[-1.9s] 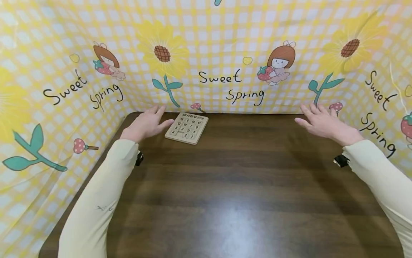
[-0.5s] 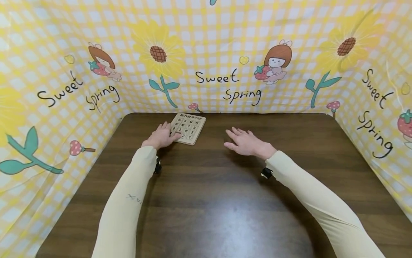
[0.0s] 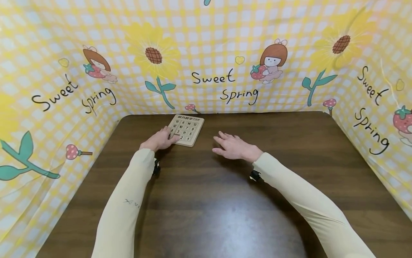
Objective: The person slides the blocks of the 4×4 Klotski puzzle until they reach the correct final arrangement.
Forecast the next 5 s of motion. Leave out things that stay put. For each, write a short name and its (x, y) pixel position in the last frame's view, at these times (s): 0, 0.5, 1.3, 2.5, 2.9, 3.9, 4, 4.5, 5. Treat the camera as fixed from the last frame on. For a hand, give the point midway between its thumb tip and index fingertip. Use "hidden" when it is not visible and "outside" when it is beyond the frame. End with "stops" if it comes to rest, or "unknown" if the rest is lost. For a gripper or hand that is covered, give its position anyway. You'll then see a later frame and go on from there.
wooden sliding number puzzle: (185, 130) (192, 136) (203, 144) (226, 159) (235, 168) (237, 171) stops
left hand: (168, 132) (175, 143) (186, 155) (203, 175) (211, 184) (223, 175) (224, 177) (227, 182) (227, 192)

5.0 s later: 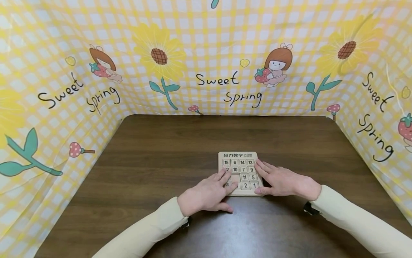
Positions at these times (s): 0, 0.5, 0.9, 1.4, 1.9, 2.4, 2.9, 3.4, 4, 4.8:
left hand: (229, 194) (229, 185) (227, 176) unknown

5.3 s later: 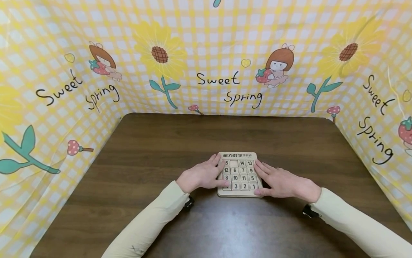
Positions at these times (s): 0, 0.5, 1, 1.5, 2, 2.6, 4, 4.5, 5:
left hand: (220, 171) (224, 171) (230, 172) (227, 175) (224, 180) (223, 177) (221, 188) (223, 186) (224, 179)

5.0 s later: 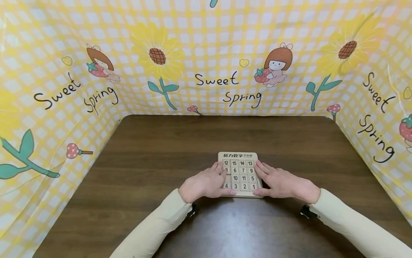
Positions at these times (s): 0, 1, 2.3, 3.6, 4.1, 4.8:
left hand: (223, 180) (223, 198) (224, 189) (227, 195) (222, 195) (237, 199)

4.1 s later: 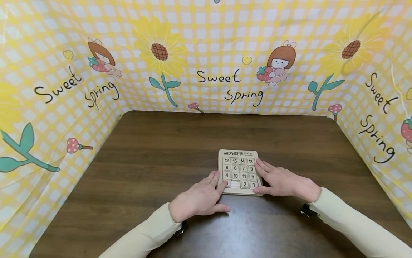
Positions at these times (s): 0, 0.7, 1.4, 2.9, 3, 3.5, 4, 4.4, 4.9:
left hand: (222, 193) (238, 197) (236, 198) (248, 197) (248, 197) (241, 198) (239, 194) (243, 187) (244, 189)

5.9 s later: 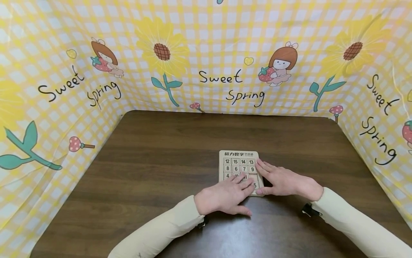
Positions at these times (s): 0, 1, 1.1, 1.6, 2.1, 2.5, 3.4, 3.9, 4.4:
left hand: (246, 197) (246, 184) (246, 185) (246, 191) (248, 187) (245, 177) (246, 176) (247, 181) (246, 181)

